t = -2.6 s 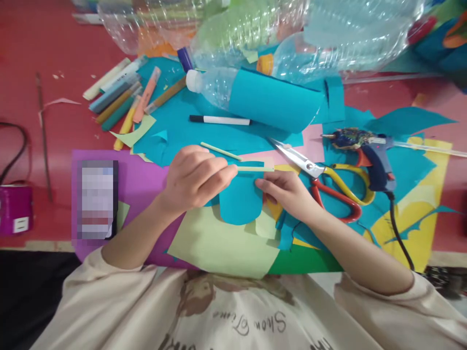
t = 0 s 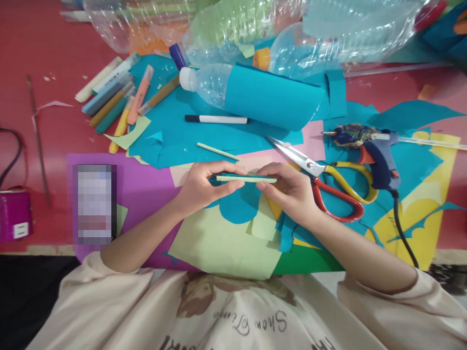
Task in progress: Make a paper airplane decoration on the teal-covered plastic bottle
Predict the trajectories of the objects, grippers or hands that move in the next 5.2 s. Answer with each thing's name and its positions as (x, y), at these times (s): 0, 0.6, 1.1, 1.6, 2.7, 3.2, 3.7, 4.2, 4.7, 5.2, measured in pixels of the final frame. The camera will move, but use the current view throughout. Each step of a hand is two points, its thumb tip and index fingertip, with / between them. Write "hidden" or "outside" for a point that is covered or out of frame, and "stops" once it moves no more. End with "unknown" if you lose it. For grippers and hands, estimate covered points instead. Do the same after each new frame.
left hand: (246, 182)/(245, 176) (245, 181)/(245, 180) (245, 183)/(245, 171) (242, 177)/(243, 172) (244, 182)/(240, 137) (240, 178)/(232, 133) (239, 181)/(233, 136) (241, 182)/(235, 138) (243, 188)/(243, 145) (244, 191)/(250, 148)
right hand: (255, 183)/(255, 180) (256, 183)/(254, 183) (256, 180)/(254, 178) (258, 179)/(257, 177) (257, 180)/(259, 178) (258, 182)/(254, 169) (259, 182)/(252, 176) (262, 178)/(263, 175) (257, 183)/(259, 177) (257, 186)/(257, 182)

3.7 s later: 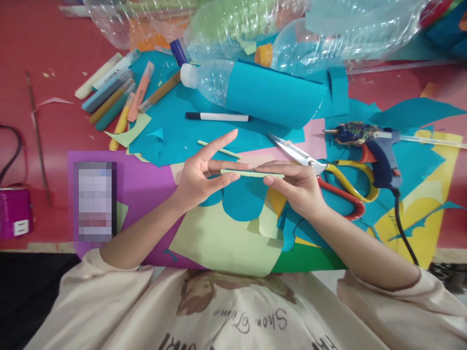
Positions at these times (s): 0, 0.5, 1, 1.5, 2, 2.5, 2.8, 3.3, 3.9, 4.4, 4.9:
thin light green paper strip: (252, 174) (248, 172) (243, 179) (243, 180) (241, 180) (241, 182) (241, 176) stops
left hand: (240, 178)/(234, 133) (242, 179)/(237, 135) (245, 186)/(245, 143) (245, 188)/(252, 145) (245, 188)/(248, 146) (244, 189)/(255, 151) (246, 191)/(254, 151) (242, 176)/(241, 176) stops
right hand: (261, 180)/(253, 174) (264, 176)/(264, 173) (259, 180)/(260, 175) (258, 183)/(259, 180) (257, 183)/(257, 177) (255, 183)/(257, 180) (258, 180)/(259, 174) (258, 180)/(258, 175) (286, 164)/(279, 164) (289, 173)/(267, 165) (306, 146)/(295, 166)

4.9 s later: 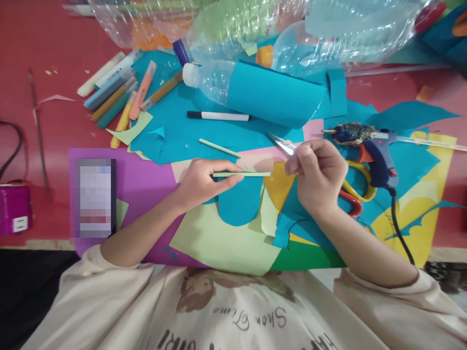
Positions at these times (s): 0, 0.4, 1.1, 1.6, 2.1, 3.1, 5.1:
rounded teal paper piece: (239, 199) (240, 201) (241, 197) (243, 196) (198, 154) (188, 173) (169, 163)
thin light green paper strip: (242, 174) (245, 178) (250, 173) (251, 170) (197, 107) (185, 140) (171, 137)
large light green paper sheet: (224, 238) (224, 238) (224, 238) (224, 238) (224, 238) (224, 238) (244, 216)
small light green paper scrap: (269, 218) (269, 218) (269, 218) (269, 218) (269, 218) (268, 208) hidden
left hand: (243, 176)/(243, 175) (247, 181)/(247, 177) (241, 175)/(243, 172) (241, 172)/(245, 168) (169, 105)/(180, 117) (193, 156)/(201, 145) (214, 171)/(218, 173)
right hand: (305, 145)/(294, 164) (253, 182)/(252, 182) (260, 175)/(257, 178) (260, 172)/(258, 173) (275, 160)/(275, 173) (268, 218)/(262, 200) unknown

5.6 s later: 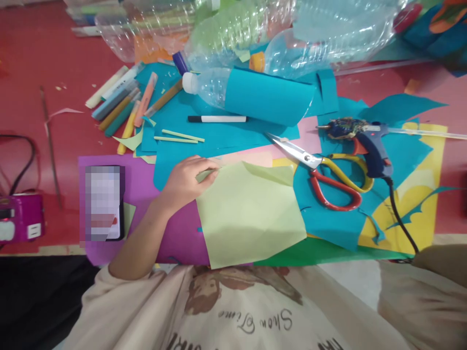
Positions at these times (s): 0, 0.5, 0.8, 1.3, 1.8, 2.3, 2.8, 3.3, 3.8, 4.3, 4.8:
large light green paper sheet: (248, 214) (247, 210) (249, 204) (234, 198) (237, 203) (241, 201) (242, 200) (243, 211) (242, 208) stops
left hand: (215, 171)/(219, 173) (219, 169)/(223, 168) (212, 164)/(211, 147) (203, 165)/(212, 157) (231, 188)/(239, 177) (254, 232)/(268, 203) (257, 230)/(270, 202) (259, 229)/(261, 205) (241, 211)/(242, 183) (239, 209)/(236, 176) (245, 210)/(239, 176)

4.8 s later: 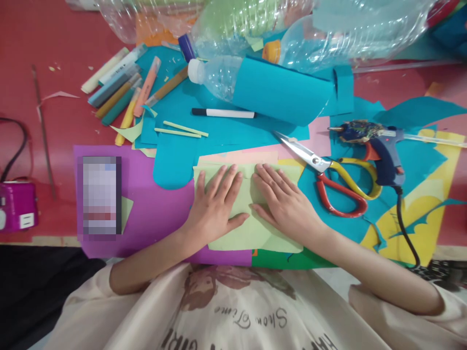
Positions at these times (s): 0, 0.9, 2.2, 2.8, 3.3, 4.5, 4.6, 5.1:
large light green paper sheet: (247, 207) (246, 207) (247, 207) (248, 207) (248, 207) (248, 206) (249, 206) (258, 193)
left hand: (247, 210)/(243, 174) (245, 211)/(242, 173) (251, 214)/(244, 177) (243, 202)/(241, 177) (222, 200)/(221, 172) (209, 192)/(204, 174) (210, 185)/(211, 172) (221, 162)/(224, 163)
right hand: (252, 203)/(250, 171) (252, 201)/(255, 171) (253, 197)/(256, 173) (262, 188)/(255, 187) (279, 187)/(271, 184) (275, 198)/(284, 167) (278, 193)/(278, 168) (306, 168)/(296, 151)

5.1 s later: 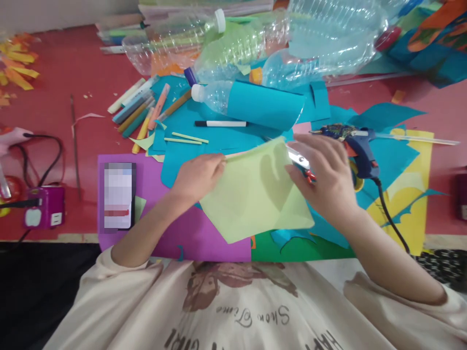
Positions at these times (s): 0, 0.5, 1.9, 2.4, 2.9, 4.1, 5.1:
large light green paper sheet: (254, 192) (215, 85) (224, 88) (222, 90) (224, 91) (224, 105) (229, 106)
scissors with red and yellow handles: (306, 167) (312, 167) hidden hidden (293, 207) (303, 214) (293, 209)
left hand: (220, 164)/(223, 165) (203, 137)/(211, 134) (214, 148)/(211, 131) (216, 151)/(211, 127) (218, 150)/(213, 130) (219, 154)/(215, 142) (224, 159)/(219, 137)
right hand: (288, 163)/(279, 150) (327, 187)/(317, 163) unknown

